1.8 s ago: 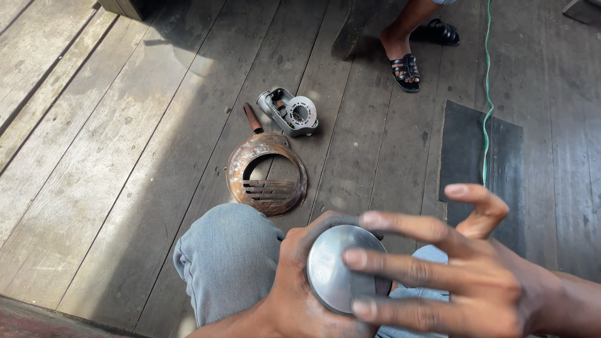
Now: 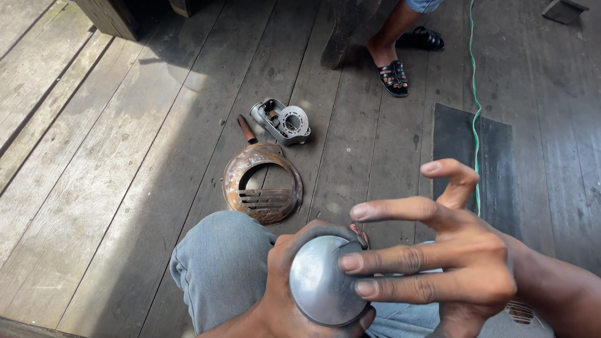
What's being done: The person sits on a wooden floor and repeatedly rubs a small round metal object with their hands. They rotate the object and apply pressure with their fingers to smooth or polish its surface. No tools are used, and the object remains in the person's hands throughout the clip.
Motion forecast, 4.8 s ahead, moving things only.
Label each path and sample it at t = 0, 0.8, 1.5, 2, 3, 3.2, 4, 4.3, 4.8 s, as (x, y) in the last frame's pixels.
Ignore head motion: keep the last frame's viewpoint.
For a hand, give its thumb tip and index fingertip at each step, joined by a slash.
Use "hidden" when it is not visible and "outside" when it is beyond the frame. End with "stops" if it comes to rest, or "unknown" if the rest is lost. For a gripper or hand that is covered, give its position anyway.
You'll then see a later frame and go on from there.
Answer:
round silver metal piston: (330, 280) (336, 289) (336, 277) (330, 283) (344, 314) (340, 295) (342, 286) (335, 280) (337, 304)
small dark sandpaper scrap: (351, 254) (361, 288) (357, 275) (348, 255) hidden hidden hidden (344, 278) hidden
left hand: (375, 313)/(357, 249) (379, 316)/(352, 241) (376, 308)/(353, 241) (367, 308)/(349, 243) (360, 316)/(350, 283) (352, 290)/(345, 256) (369, 283)/(347, 244) (368, 275)/(350, 241) (358, 289)/(350, 249)
right hand: outside/(361, 300) (417, 336)/(360, 308) (407, 334)/(352, 294) outside/(340, 277) outside/(337, 319) outside/(323, 293) outside/(335, 265) outside/(330, 292) outside/(338, 292)

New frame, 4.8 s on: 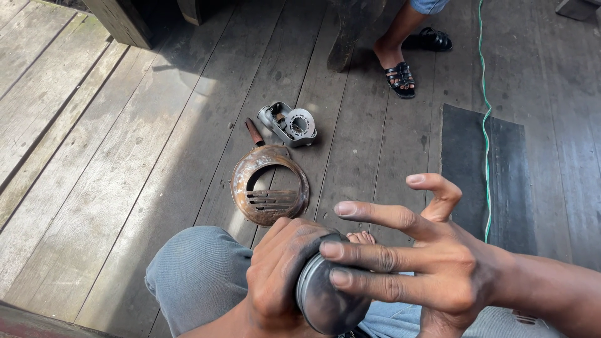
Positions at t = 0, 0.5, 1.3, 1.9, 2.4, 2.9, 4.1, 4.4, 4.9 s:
round silver metal piston: (332, 292) (320, 279) (292, 282) (301, 285) (305, 290) (315, 292) (320, 289) stops
small dark sandpaper scrap: hidden hidden (315, 260) (319, 276) (324, 285) (324, 286) (327, 254) stops
left hand: (352, 277)/(347, 242) (352, 288)/(322, 240) (338, 270)/(302, 230) (299, 246)/(332, 237) (344, 299)/(322, 243) (347, 246)/(338, 267) (349, 293)/(338, 249) (349, 267)/(338, 252) (356, 288)/(344, 257)
right hand: outside/(335, 283) (385, 309)/(321, 297) (401, 324)/(313, 287) (381, 316)/(324, 306) (375, 282)/(333, 300) (394, 311)/(330, 311) (380, 297)/(326, 298) (392, 304)/(328, 292) (380, 318)/(329, 314)

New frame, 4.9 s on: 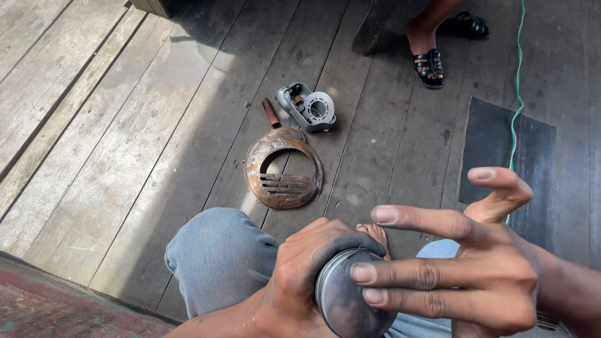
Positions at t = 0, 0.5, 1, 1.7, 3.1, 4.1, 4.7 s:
round silver metal piston: (356, 294) (353, 290) (353, 292) (354, 291) (351, 284) (346, 277) (348, 279)
small dark sandpaper scrap: (363, 250) (367, 251) (355, 286) (355, 296) (359, 280) (360, 267) (349, 289)
left hand: (393, 295)/(378, 260) (391, 293)/(369, 244) (395, 277)/(379, 256) (388, 273)/(372, 244) (394, 271)/(361, 238) (394, 297)/(380, 249) (396, 302)/(373, 244)
right hand: (419, 332)/(357, 317) (443, 334)/(367, 304) (434, 326)/(364, 304) (431, 294)/(363, 298) outside/(363, 299) outside/(362, 293) outside/(354, 309)

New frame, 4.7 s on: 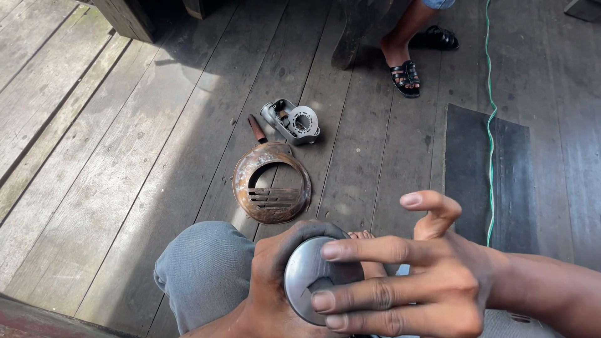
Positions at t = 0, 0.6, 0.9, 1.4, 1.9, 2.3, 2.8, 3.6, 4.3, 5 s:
round silver metal piston: (324, 281) (320, 272) (319, 275) (318, 271) (314, 243) (310, 237) (306, 229) (307, 226) (314, 246) (327, 257)
small dark sandpaper scrap: (323, 288) (334, 244) (332, 264) (335, 264) (324, 231) (316, 217) (309, 230) (314, 209) (327, 217) (329, 266)
left hand: (370, 299)/(346, 245) (358, 309)/(335, 234) (357, 299)/(324, 230) (352, 298)/(330, 230) (345, 257)/(313, 207) (340, 253)/(305, 202) (336, 252)/(306, 197) (343, 250)/(311, 196) (349, 274)/(321, 205) (357, 279)/(327, 217)
right hand: (398, 328)/(330, 309) outside/(336, 285) outside/(334, 283) outside/(349, 261) outside/(329, 203) outside/(306, 209) outside/(301, 227) outside/(309, 216) (368, 224)/(327, 178) (365, 334)/(314, 266)

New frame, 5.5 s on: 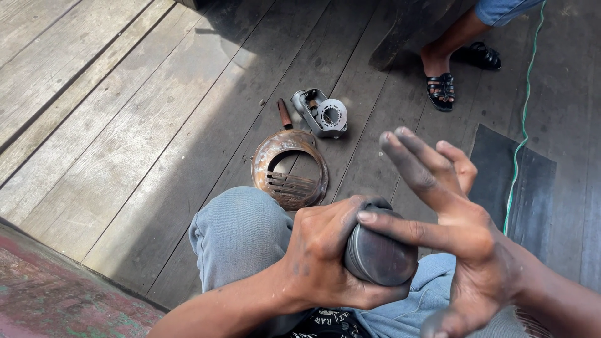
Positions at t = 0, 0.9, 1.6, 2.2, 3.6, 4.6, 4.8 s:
round silver metal piston: (380, 248) (378, 248) (385, 267) (380, 247) stops
small dark sandpaper scrap: (377, 223) (388, 259) (398, 258) (402, 248) (398, 261) (402, 254) (403, 253)
left hand: (407, 269)/(386, 217) (410, 271)/(392, 221) (415, 313)/(403, 257) (414, 280)/(392, 226) (425, 276)/(394, 218) (419, 280)/(391, 210) (417, 278)/(390, 197)
right hand: (415, 295)/(362, 227) outside/(405, 249) outside/(390, 282) outside/(381, 264) outside/(373, 284) outside/(375, 264) outside/(375, 265)

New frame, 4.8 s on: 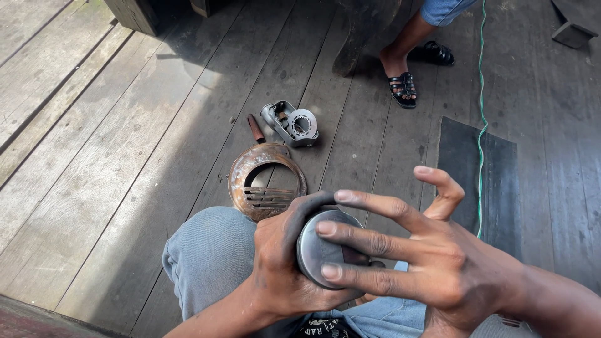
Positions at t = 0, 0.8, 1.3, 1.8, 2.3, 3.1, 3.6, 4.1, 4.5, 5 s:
round silver metal piston: (333, 249) (332, 248) (332, 247) (338, 244) (330, 249) (329, 240) (328, 241) (324, 238) stops
small dark sandpaper scrap: (350, 253) (348, 248) (350, 239) (350, 221) (339, 240) (344, 217) (347, 249) (346, 244) (347, 226) (337, 245)
left hand: (372, 275)/(338, 201) (369, 277)/(340, 212) (367, 267)/(338, 205) (371, 264)/(339, 205) (363, 268)/(334, 206) (364, 261)/(330, 201) (363, 263)/(331, 203) (360, 260)/(326, 200) (359, 259)/(323, 197) (354, 255)/(324, 199)
right hand: outside/(329, 269) outside/(331, 270) outside/(334, 250) outside/(338, 234) outside/(338, 247) outside/(341, 228) (395, 311)/(342, 253) outside/(344, 243) outside/(346, 238) outside/(339, 250)

